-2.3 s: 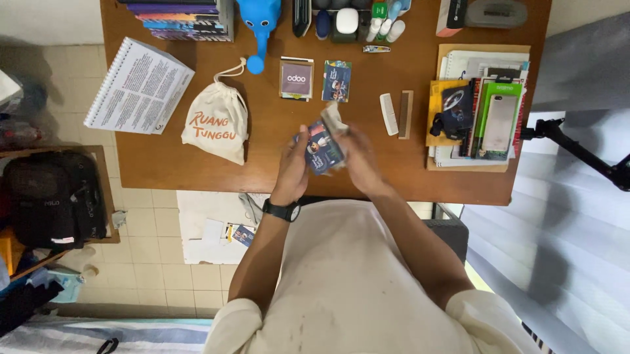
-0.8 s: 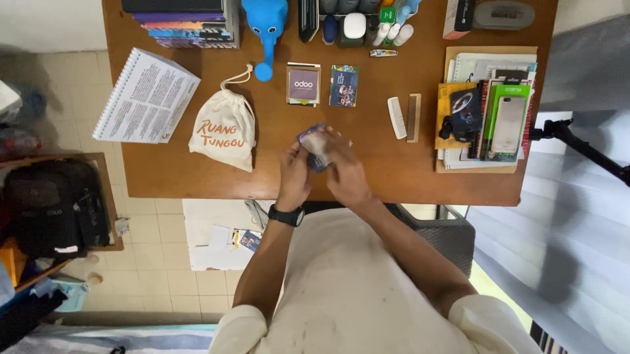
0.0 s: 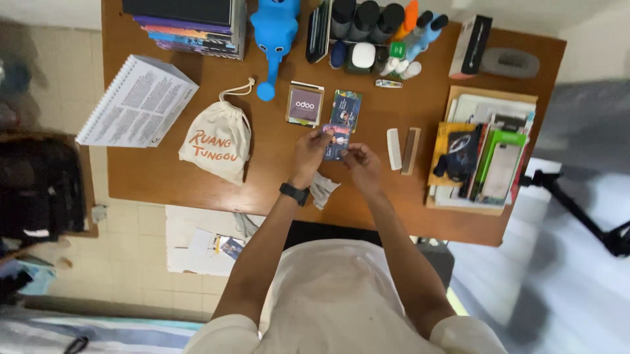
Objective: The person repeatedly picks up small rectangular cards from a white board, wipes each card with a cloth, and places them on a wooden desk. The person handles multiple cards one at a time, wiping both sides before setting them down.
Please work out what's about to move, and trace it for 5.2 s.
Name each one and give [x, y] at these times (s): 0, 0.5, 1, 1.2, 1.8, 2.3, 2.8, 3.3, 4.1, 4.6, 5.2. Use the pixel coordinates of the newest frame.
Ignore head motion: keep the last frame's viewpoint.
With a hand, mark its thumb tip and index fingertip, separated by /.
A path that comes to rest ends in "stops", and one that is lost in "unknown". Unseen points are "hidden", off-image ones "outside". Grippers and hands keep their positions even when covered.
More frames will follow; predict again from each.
blue card with pink lettering: [336, 142] [344, 115] [343, 114] [344, 112] [345, 109] [343, 110] [337, 114] stops
blue card with portraits and white text: [231, 248] [231, 248] [231, 248] [231, 248] [231, 248] [231, 248] [231, 248] [231, 248] [232, 248] [230, 253] [224, 262]
left hand: [332, 129]/[332, 131] [345, 118]/[340, 105] [343, 121]/[339, 104] [344, 119]/[340, 101] [343, 116]/[339, 100] [338, 120]/[332, 104] [279, 196]/[276, 186] [237, 283]/[233, 276] [233, 257]/[222, 259] [224, 262]/[220, 264] [207, 269]/[212, 274]
right hand: [343, 152]/[346, 147] [355, 131]/[352, 121] [351, 133]/[349, 122] [353, 132]/[349, 122] [357, 126]/[360, 114] [352, 128]/[353, 116] [311, 175]/[306, 172] [246, 263]/[243, 262] [223, 254]/[217, 245] [218, 253]/[214, 251] [212, 261]/[206, 256]

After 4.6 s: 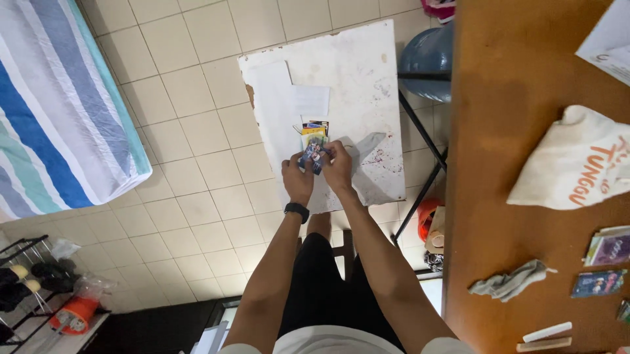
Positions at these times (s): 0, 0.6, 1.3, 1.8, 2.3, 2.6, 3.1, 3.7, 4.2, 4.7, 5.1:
grey wiping cloth: [510, 281] [510, 281] [553, 319] outside outside outside outside outside outside outside outside
blue card with portraits and white text: [313, 157] [406, 240] [525, 316] [573, 350] outside outside outside outside outside outside outside
left hand: [308, 161]/[302, 155] [426, 248]/[421, 259] [557, 338]/[553, 334] outside outside outside outside outside outside outside outside
right hand: [322, 152]/[326, 147] [435, 245]/[442, 234] outside/[611, 348] outside outside outside outside outside outside outside outside

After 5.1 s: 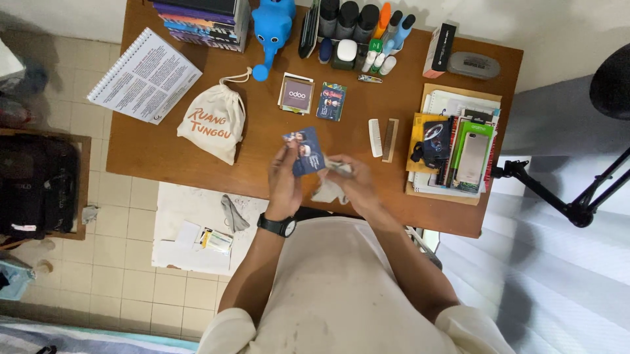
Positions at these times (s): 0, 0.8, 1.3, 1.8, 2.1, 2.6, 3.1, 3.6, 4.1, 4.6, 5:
grey wiping cloth: [332, 184] [302, 184] [297, 173] stops
blue card with portraits and white text: [304, 151] [269, 150] [297, 153] [330, 134] [335, 125] [330, 106] [331, 102] stops
left hand: [295, 138]/[302, 139] [258, 143]/[264, 142] [290, 141]/[294, 142] [317, 132]/[317, 126] [320, 127]/[317, 119] [324, 113]/[322, 101] [329, 114]/[325, 101] [281, 162]/[276, 148] [231, 259]/[224, 256] [221, 248]/[212, 244] [224, 255]/[215, 248]
right hand: [322, 171]/[329, 158] [289, 168]/[295, 165] [312, 150]/[311, 152] [338, 138]/[341, 133] [345, 130]/[347, 124] [342, 114]/[343, 107] [335, 113]/[339, 103] [304, 150]/[297, 145] [233, 244]/[229, 242] [220, 240]/[216, 228] [218, 246]/[218, 238]

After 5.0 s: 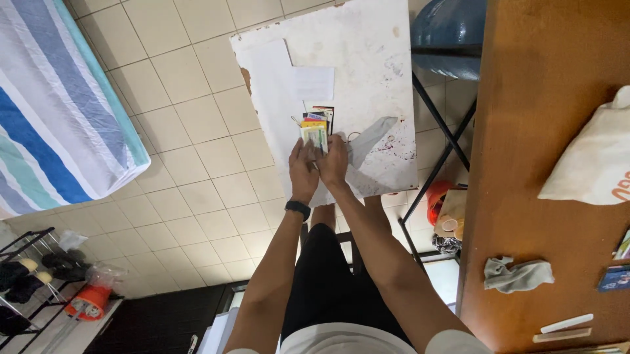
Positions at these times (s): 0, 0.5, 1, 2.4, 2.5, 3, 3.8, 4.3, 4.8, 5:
grey wiping cloth: [518, 274] [518, 274] [518, 274] outside outside outside outside outside outside outside
white card with green stripe: [315, 139] [328, 142] [410, 259] hidden hidden outside outside outside outside outside
left hand: [308, 162]/[310, 142] [312, 164]/[310, 146] [440, 268]/[440, 263] outside outside outside outside outside outside outside
right hand: [315, 146]/[327, 140] [328, 144]/[335, 156] [407, 264]/[409, 272] outside outside outside outside outside outside outside

